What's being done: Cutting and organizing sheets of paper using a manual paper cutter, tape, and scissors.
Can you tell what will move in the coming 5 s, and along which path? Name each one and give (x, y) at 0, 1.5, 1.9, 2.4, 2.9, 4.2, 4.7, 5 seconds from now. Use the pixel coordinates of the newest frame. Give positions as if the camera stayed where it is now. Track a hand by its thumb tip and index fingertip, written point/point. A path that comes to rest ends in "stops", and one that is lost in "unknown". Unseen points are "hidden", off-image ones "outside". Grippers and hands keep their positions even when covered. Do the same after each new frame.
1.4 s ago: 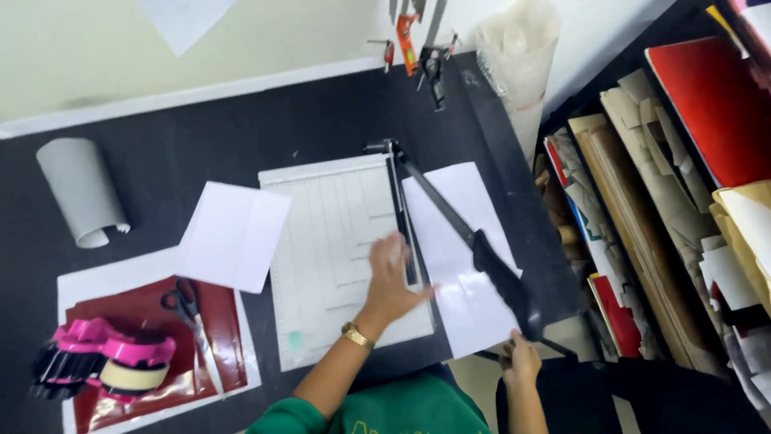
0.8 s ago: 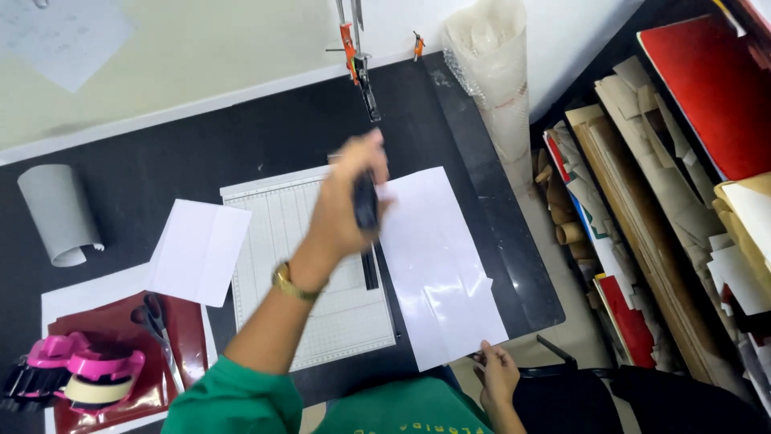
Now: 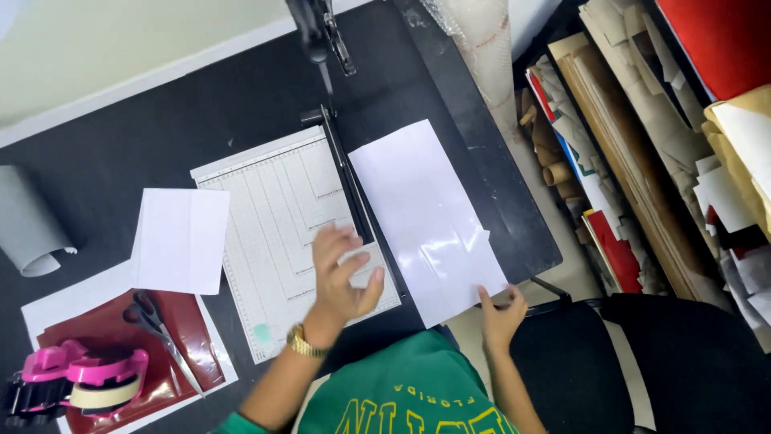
black paper cutter blade arm: (316, 48) (316, 48) (316, 48) (316, 48) (316, 48) (375, 44) (348, 95) (405, 221)
glossy white sheet: (428, 223) (531, 281) (470, 312) (383, 217) (353, 173) (339, 177) (339, 179) (333, 182)
left hand: (378, 266)/(365, 253) (377, 297)/(352, 256) (363, 291)/(361, 266) (245, 248)/(257, 258) (258, 217)/(256, 197) (285, 191)/(258, 169) stops
right hand: (481, 290)/(504, 289) (633, 317)/(624, 293) (589, 279)/(575, 264) (457, 175)/(461, 159) (434, 126)/(437, 112) (487, 11)/outside (374, 58)/(395, 52) (434, 306)/(450, 267)

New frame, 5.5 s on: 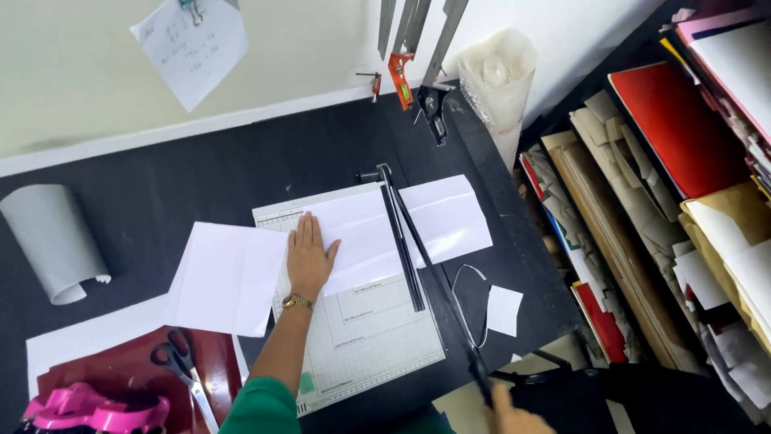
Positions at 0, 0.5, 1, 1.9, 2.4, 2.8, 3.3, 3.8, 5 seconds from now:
black paper cutter blade arm: (443, 289) (492, 205) (500, 242) (508, 234) stops
glossy white sheet: (379, 236) (368, 287) (355, 356) (332, 366) (332, 367) (331, 367) (331, 365) (331, 365) (343, 359)
left hand: (339, 239)/(314, 215) (350, 288)/(339, 259) (344, 386)/(321, 359) (372, 433)/(363, 380) (374, 433)/(362, 380) (374, 432)/(362, 380) (373, 433)/(362, 379) (372, 433)/(362, 380) (358, 372)/(354, 344)
right hand: (480, 412)/(494, 392) (558, 180)/(566, 214) (573, 260)/(572, 283) (382, 329)/(390, 305) (379, 327)/(384, 311) (379, 327)/(382, 312) (382, 324)/(381, 315) (384, 312)/(382, 311) (364, 365)/(360, 366)

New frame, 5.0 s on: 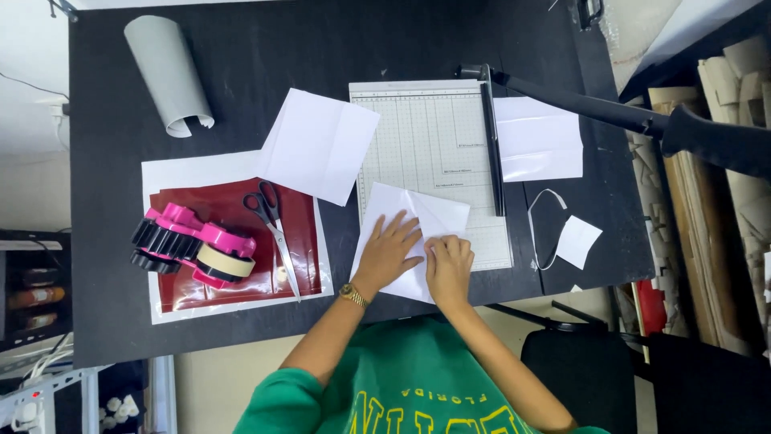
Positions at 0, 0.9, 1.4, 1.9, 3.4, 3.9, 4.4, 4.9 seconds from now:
glossy white sheet: (411, 244) (416, 241) (418, 242) (420, 244) (427, 239) stops
left hand: (423, 258)/(422, 233) (432, 229)/(425, 224) (438, 225)/(437, 227) (437, 230)/(432, 239) (403, 226)/(413, 217) (401, 236)/(410, 211) (403, 240)/(399, 213) (397, 233)/(394, 207)
right hand: (431, 252)/(427, 252) (438, 222)/(435, 222) (431, 227)/(432, 224) (466, 229)/(461, 230) (471, 230)/(473, 229) (471, 226)/(471, 216) (375, 230)/(385, 201) (405, 230)/(417, 201)

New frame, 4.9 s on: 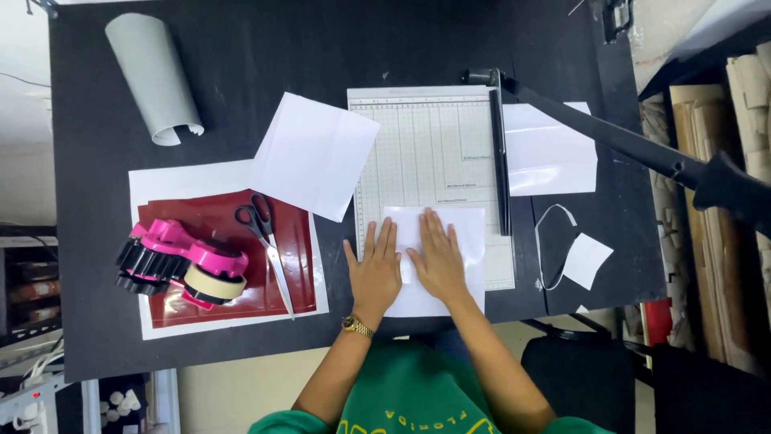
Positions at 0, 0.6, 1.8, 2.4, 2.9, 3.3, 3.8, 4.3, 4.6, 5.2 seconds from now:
glossy white sheet: (434, 262) (424, 258) (416, 236) (414, 239) (401, 260) stops
left hand: (397, 253)/(396, 225) (386, 250)/(383, 222) (392, 230)/(392, 204) (391, 230)/(390, 205) (377, 250)/(384, 225) (433, 258)/(435, 228) (432, 256)/(436, 226) (432, 257)/(436, 226) (438, 257)/(436, 226) (439, 259)/(443, 239)
right hand: (406, 248)/(420, 217) (434, 246)/(459, 217) (396, 275)/(397, 243) (390, 293)/(396, 255) (458, 292)/(453, 277) (453, 234)/(457, 216) (456, 228)/(462, 215) (455, 226)/(456, 221) stops

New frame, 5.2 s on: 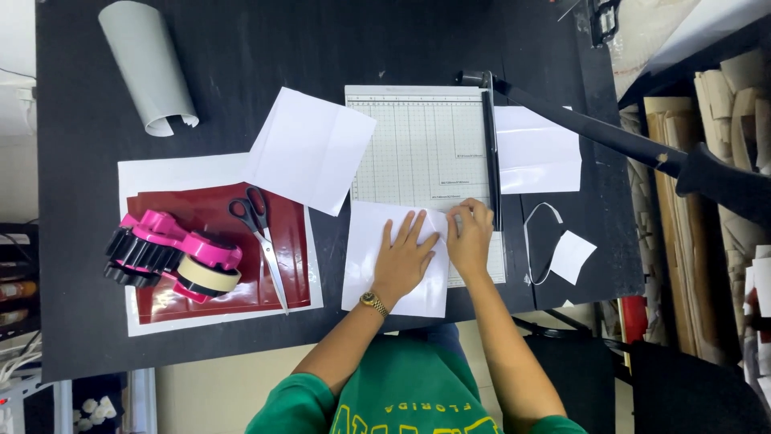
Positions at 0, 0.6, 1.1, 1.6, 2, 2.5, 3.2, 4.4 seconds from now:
glossy white sheet: (395, 258) (397, 260) (398, 260) (412, 251) (408, 254) (420, 268) (415, 296) (407, 302)
left hand: (434, 253)/(438, 234) (433, 256)/(421, 219) (413, 258)/(419, 222) (433, 265)/(427, 237) (435, 272)/(439, 243) (432, 266)/(420, 244) (443, 299)/(452, 274) (463, 286)/(450, 292)
right hand: (450, 219)/(450, 218) (435, 241)/(447, 211) (422, 234)/(430, 205) (480, 269)/(485, 255) (468, 252)/(474, 236) (478, 283)/(492, 270) (482, 288)/(480, 290) (456, 290)/(456, 298)

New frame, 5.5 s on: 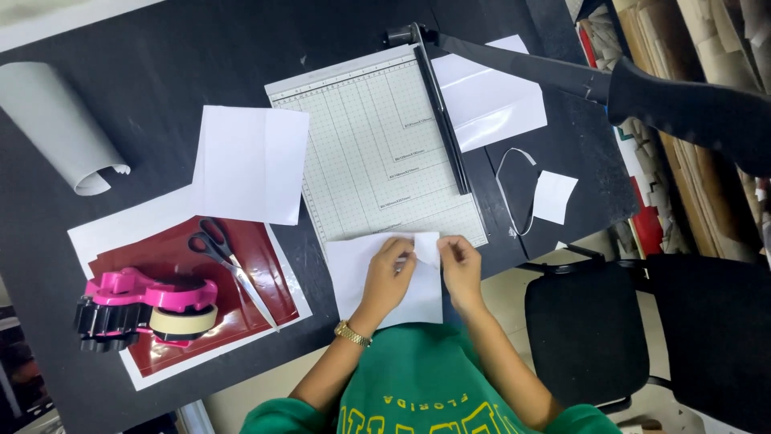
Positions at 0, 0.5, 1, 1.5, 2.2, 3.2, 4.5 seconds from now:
glossy white sheet: (385, 281) (396, 269) (383, 257) (389, 251) (388, 243) (378, 244) (379, 241)
left hand: (414, 256)/(415, 255) (397, 239)/(404, 240) (399, 251)/(402, 231) (395, 246)/(397, 227) (403, 258)/(385, 223) (410, 275)/(388, 219) (354, 232)/(362, 224)
right hand: (441, 242)/(436, 244) (413, 251)/(421, 235) (423, 236)/(424, 232) (407, 242)/(408, 237) (409, 214)/(408, 216) (388, 241)/(386, 209) (400, 247)/(404, 218)

